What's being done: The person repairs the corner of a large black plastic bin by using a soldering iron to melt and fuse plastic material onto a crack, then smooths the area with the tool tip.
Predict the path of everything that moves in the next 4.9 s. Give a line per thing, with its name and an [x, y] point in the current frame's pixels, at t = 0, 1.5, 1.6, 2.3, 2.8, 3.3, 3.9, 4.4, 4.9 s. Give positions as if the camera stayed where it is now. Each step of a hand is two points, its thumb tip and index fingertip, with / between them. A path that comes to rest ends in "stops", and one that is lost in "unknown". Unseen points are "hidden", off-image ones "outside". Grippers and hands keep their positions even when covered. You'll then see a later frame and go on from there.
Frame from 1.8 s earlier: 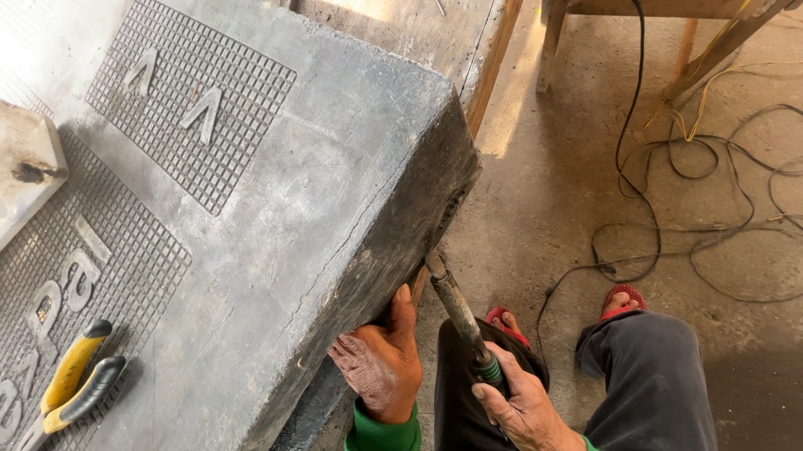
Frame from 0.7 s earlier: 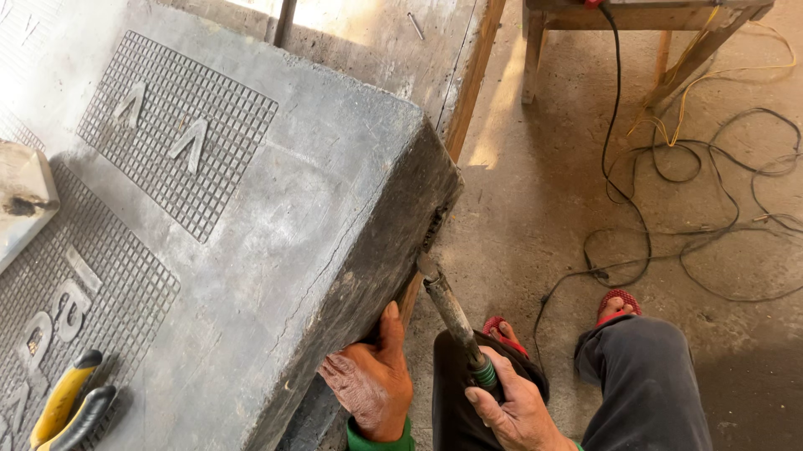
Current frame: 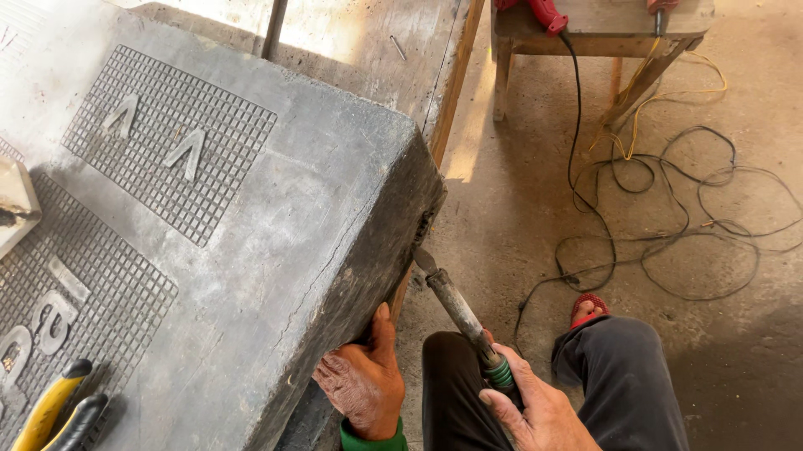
soldering iron with green and black handle: [488, 356] [478, 376] [471, 383] [445, 386] [441, 391] [437, 388] [437, 370] [428, 373] [445, 377]
left hand: [386, 315]/[345, 311] [422, 368]/[418, 329] [408, 282]/[415, 222] [437, 126]/[446, 96] [439, 124]/[444, 91] [436, 123]/[444, 86] [431, 122]/[436, 87] [423, 125]/[432, 89] [424, 129]/[432, 91]
right hand: [489, 394]/[496, 339] [478, 423]/[484, 376] [469, 430]/[480, 382] [436, 421]/[440, 379] [433, 424]/[434, 394] [437, 419]/[426, 389] [432, 397]/[424, 369] [421, 401]/[410, 374] [433, 409]/[445, 371]

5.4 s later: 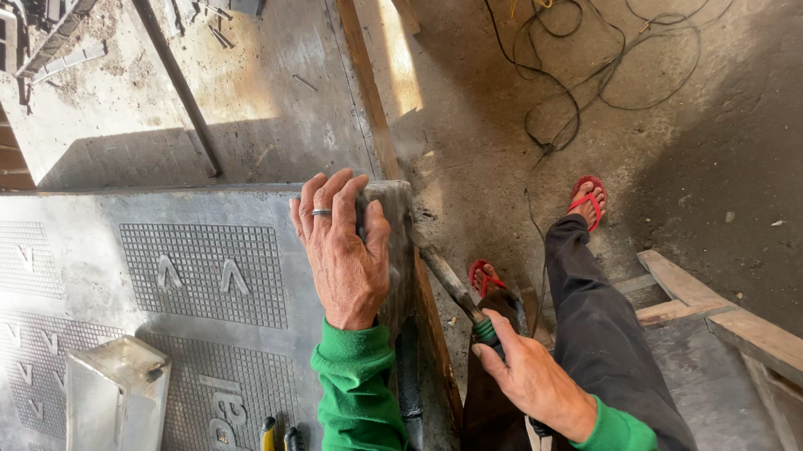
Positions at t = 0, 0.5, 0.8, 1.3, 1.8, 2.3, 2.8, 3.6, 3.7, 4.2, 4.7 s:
soldering iron with green and black handle: [478, 321] [483, 316] [469, 324] [461, 322] [465, 321] [469, 313] [469, 313] [471, 314] [472, 317] [478, 329] [474, 323]
right hand: [477, 349]/[483, 306] [485, 342]/[480, 317] [475, 346]/[461, 331] [470, 343]/[454, 339] [468, 343]/[459, 340] [472, 333]/[463, 327] [470, 333]/[460, 330] [470, 338]/[466, 327] [471, 340]/[467, 330] [478, 354]/[476, 340] [474, 344]/[465, 337]

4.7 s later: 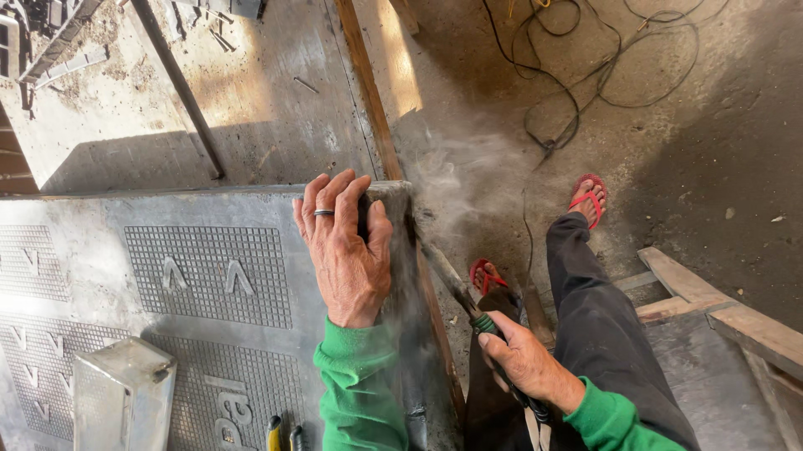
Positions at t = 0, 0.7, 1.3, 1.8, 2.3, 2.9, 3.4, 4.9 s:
right hand: [479, 337]/[470, 331] [477, 339]/[475, 317] [480, 333]/[477, 310] [480, 334]/[479, 309] [481, 342]/[477, 327] [478, 350]/[469, 329] [475, 335]/[467, 317] [472, 336]/[468, 324]

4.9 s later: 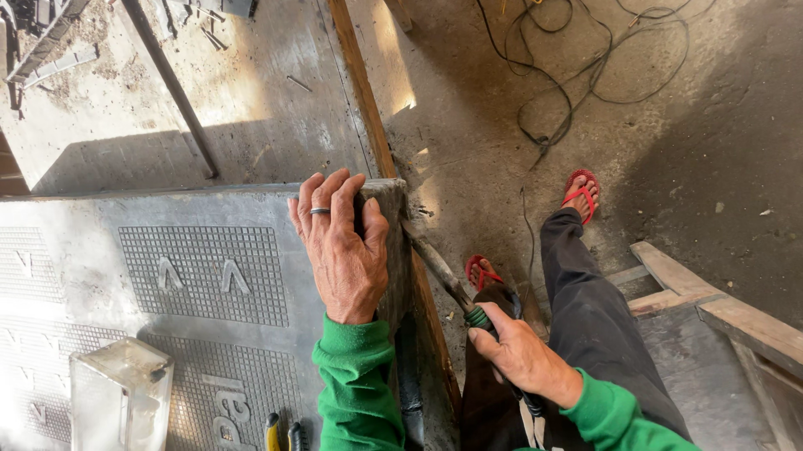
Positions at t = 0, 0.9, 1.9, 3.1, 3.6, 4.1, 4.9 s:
right hand: [472, 333]/[467, 321] [469, 330]/[463, 319] [468, 323]/[456, 319] [469, 320]/[458, 319] [464, 327]/[452, 326] [456, 324]/[459, 323] [468, 334]/[460, 336]

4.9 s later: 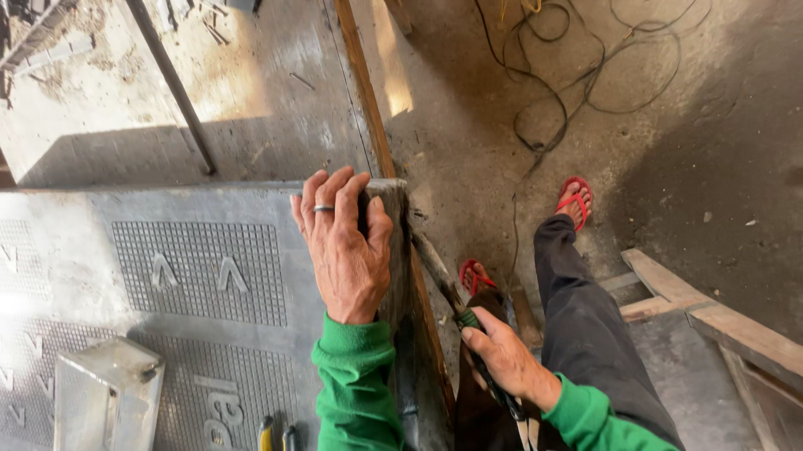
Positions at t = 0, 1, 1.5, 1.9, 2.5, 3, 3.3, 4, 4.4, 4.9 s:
soldering iron with green and black handle: [462, 312] [473, 313] [485, 321] [494, 334] [480, 327] [490, 322] [489, 327] [484, 335] stops
left hand: [375, 205]/[364, 179] [372, 207]/[359, 182] [407, 333]/[374, 303] [401, 320]/[372, 294] stops
right hand: [469, 330]/[460, 332] [477, 332]/[469, 331] [488, 345]/[479, 327] [501, 355]/[491, 351] [485, 352]/[479, 343] [487, 348]/[489, 323] [497, 346]/[484, 340] [493, 350]/[476, 348] stops

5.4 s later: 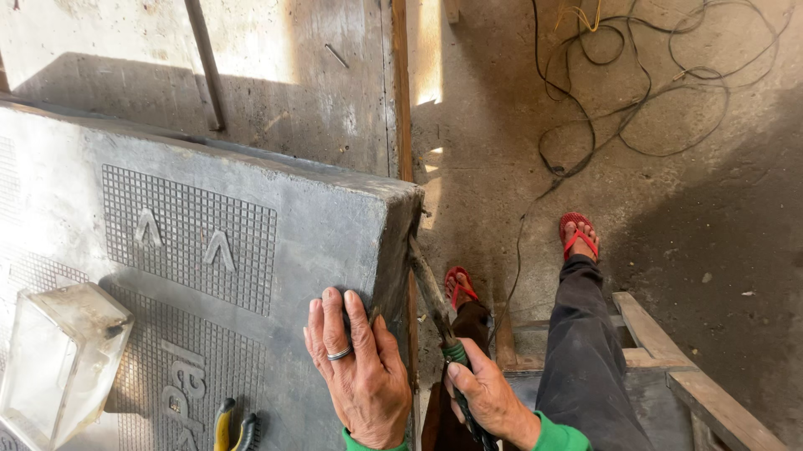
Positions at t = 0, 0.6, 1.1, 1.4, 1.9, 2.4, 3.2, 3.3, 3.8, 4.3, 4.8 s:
soldering iron with green and black handle: [450, 343] [464, 336] [466, 349] [460, 329] [459, 349] [459, 337] [452, 332] [453, 330] [456, 329] [467, 337] [478, 358]
left hand: [381, 325]/[349, 296] [380, 327]/[348, 297] [378, 326]/[348, 296] [378, 327]/[348, 297] [379, 325]/[348, 296] [377, 324]/[345, 294] [377, 324]/[343, 295] [377, 324]/[343, 295] [377, 326]/[343, 297] [371, 321]/[341, 294] [419, 355]/[419, 342]
right hand: [456, 363]/[440, 355] [461, 362]/[457, 341] [465, 368]/[456, 358] [460, 351]/[454, 346] [455, 374]/[451, 355] [451, 358]/[457, 332] [457, 346]/[444, 347] [460, 344]/[450, 349] [457, 347]/[443, 336] [469, 358]/[470, 359] [468, 394]/[471, 358]

